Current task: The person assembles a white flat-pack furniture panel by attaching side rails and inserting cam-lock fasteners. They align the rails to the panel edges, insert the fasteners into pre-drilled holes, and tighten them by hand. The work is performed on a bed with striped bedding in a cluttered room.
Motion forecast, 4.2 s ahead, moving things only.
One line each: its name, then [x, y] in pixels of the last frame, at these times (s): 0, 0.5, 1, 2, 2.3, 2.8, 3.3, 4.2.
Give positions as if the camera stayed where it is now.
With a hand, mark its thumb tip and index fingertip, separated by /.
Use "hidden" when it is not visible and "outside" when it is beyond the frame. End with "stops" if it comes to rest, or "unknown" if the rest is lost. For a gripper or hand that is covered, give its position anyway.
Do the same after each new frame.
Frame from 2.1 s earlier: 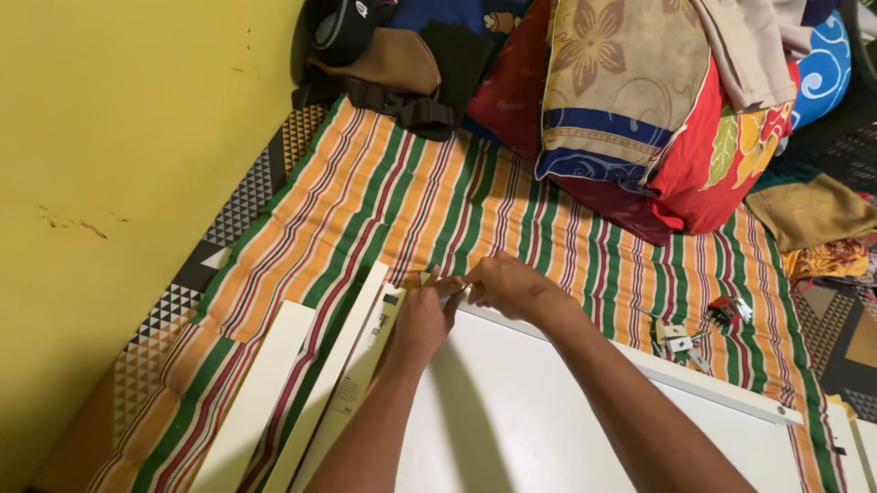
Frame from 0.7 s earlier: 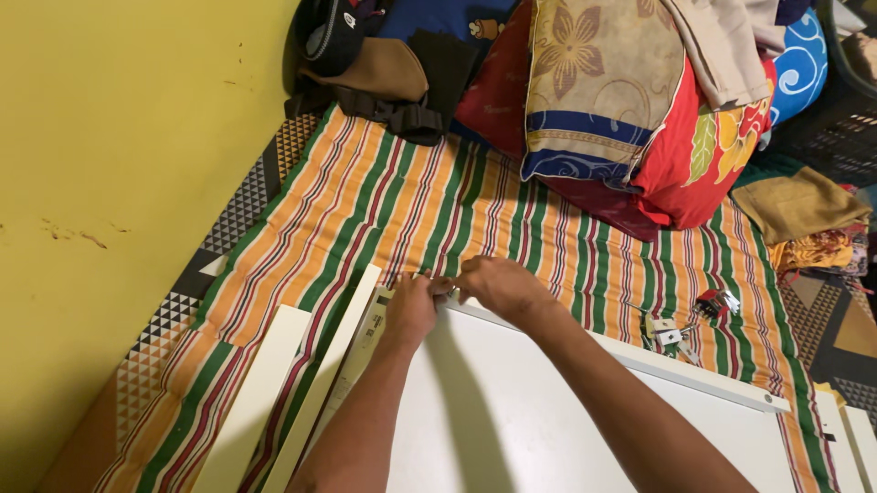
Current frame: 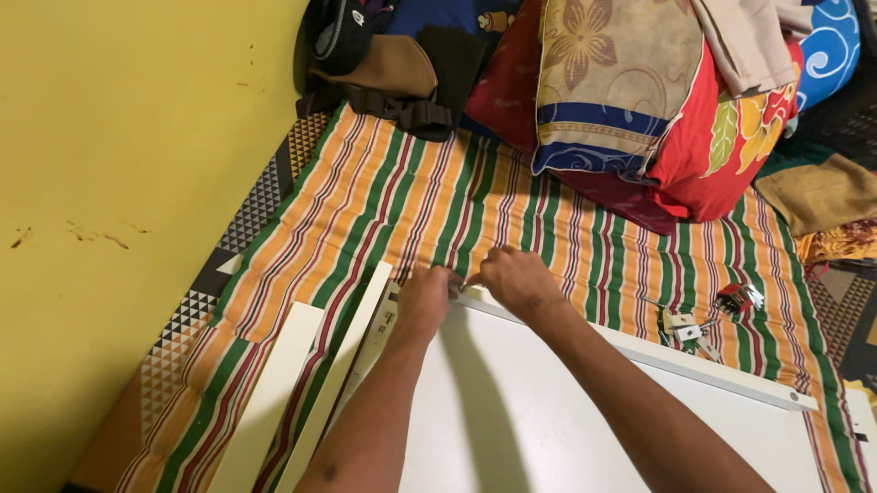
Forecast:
right hand: [473, 284]/[494, 276] [475, 287]/[471, 279] [454, 276]/[455, 259] [456, 280]/[457, 282] [471, 295]/[468, 291] [470, 263]/[483, 292] [462, 282]/[483, 294] [469, 260]/[476, 287]

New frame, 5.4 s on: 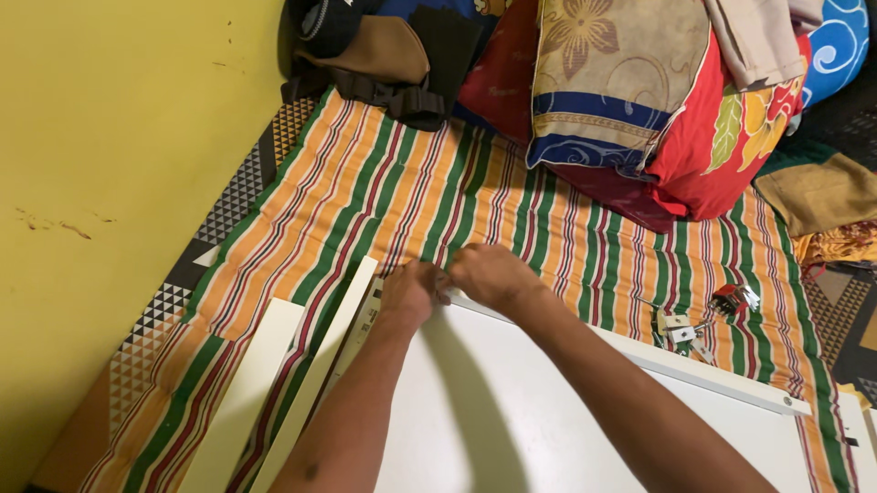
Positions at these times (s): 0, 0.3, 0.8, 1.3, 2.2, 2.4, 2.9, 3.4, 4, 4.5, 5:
right hand: [457, 281]/[452, 291] [469, 263]/[476, 274] [450, 267]/[468, 281] [454, 273]/[463, 280] [452, 284]/[454, 291] [456, 292]/[446, 294] [452, 284]/[461, 271] [449, 269]/[470, 281] [457, 250]/[470, 263] [449, 278]/[459, 270] [438, 286]/[464, 290]

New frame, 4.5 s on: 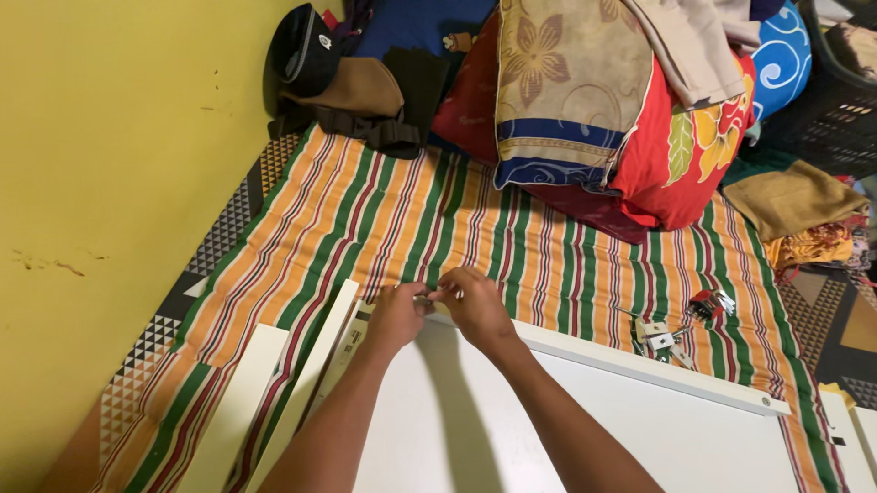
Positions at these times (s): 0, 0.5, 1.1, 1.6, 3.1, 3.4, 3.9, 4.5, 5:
left hand: [427, 306]/[431, 296] [423, 304]/[428, 305] [420, 304]/[431, 304] [420, 309]/[427, 310] [433, 316]/[435, 301] [459, 333]/[466, 323] [549, 350]/[556, 344] outside outside
right hand: [431, 294]/[440, 286] [422, 302]/[448, 305] [433, 283]/[445, 276] [441, 288]/[435, 289] [490, 295]/[495, 302] [512, 348]/[514, 337] [661, 376]/[656, 370] outside outside

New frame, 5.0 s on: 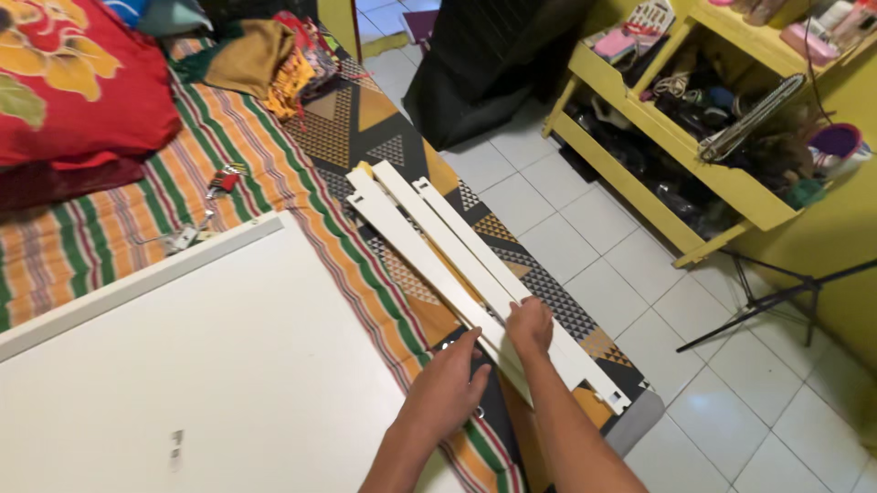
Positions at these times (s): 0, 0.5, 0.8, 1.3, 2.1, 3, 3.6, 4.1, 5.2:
white metal rail: [510, 285] [522, 287] [528, 280] [321, 290] [90, 453] [155, 389] [117, 381] [164, 375] [197, 339]
metal bolt: hidden hidden hidden hidden hidden hidden hidden [169, 253] [382, 255]
left hand: [487, 368]/[477, 331] [480, 355]/[472, 328] [450, 347]/[444, 327] [249, 368]/[239, 348] [148, 460]/[138, 425] [191, 376]/[197, 360] [110, 365]/[115, 352] [190, 359]/[198, 348] [373, 282]/[371, 272]
right hand: [512, 302]/[523, 303] [521, 308]/[536, 297] [523, 293]/[535, 290] [371, 286]/[383, 280] [219, 395]/[219, 383] [221, 291]/[235, 280] [174, 254]/[174, 253] [151, 245]/[159, 238] [389, 257]/[392, 258]

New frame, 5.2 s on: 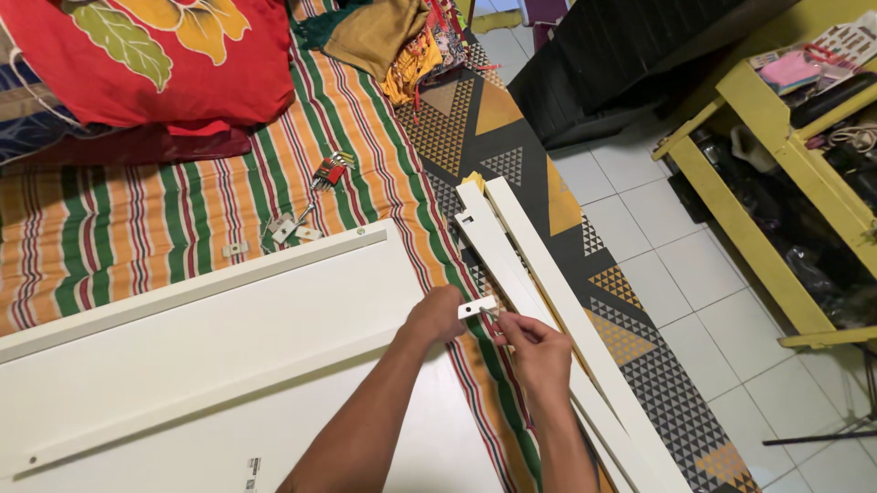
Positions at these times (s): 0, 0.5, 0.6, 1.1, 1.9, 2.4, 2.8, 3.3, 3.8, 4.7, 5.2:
white metal rail: [267, 377] [254, 387] [256, 388] [250, 388] [253, 383] [247, 391] [239, 405] [256, 420] [251, 422] outside outside
metal bolt: [491, 314] [477, 319] [476, 321] [469, 321] hidden hidden hidden hidden hidden outside outside
left hand: [463, 330]/[460, 316] [460, 334]/[458, 323] [459, 334]/[457, 323] [463, 335]/[454, 320] [463, 334]/[454, 326] [458, 346]/[455, 327] [439, 349]/[448, 335] [233, 365]/[234, 344] [185, 392]/[195, 378] outside outside
right hand: [501, 320]/[500, 318] [484, 314]/[482, 314] [479, 311]/[480, 315] [471, 318]/[475, 323] [468, 318]/[475, 323] [462, 325]/[485, 330] [451, 331]/[469, 334] [282, 234]/[289, 231] [241, 240]/[248, 235] outside outside

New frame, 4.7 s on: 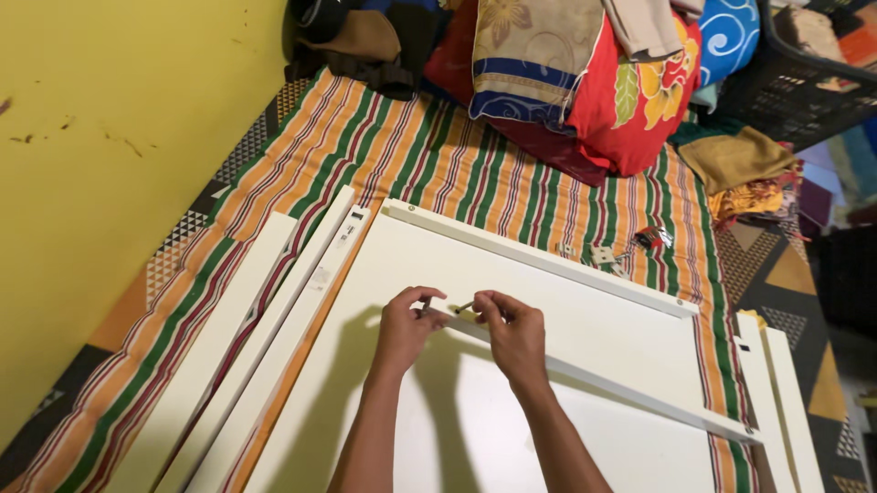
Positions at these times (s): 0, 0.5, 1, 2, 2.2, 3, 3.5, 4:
white metal rail: [582, 375] [618, 426] [643, 474] [628, 474] [627, 475] [577, 416] [573, 394] [558, 386]
metal bolt: [750, 433] [793, 491] outside outside outside [789, 474] [785, 439] [748, 416]
metal bolt: [463, 307] [502, 351] [517, 381] [532, 401] [530, 401] hidden hidden [405, 357]
left hand: [438, 318]/[442, 300] [465, 354]/[463, 339] [496, 391]/[500, 370] [508, 414]/[515, 385] [506, 411]/[513, 383] [422, 384]/[442, 367] [466, 375]/[471, 364] [473, 386]/[486, 366]
right hand: [480, 300]/[476, 300] [524, 338]/[519, 336] [527, 376]/[526, 366] [544, 401]/[547, 385] [536, 403]/[539, 390] [525, 397]/[507, 378] [569, 401]/[570, 370] [656, 402]/[647, 396]

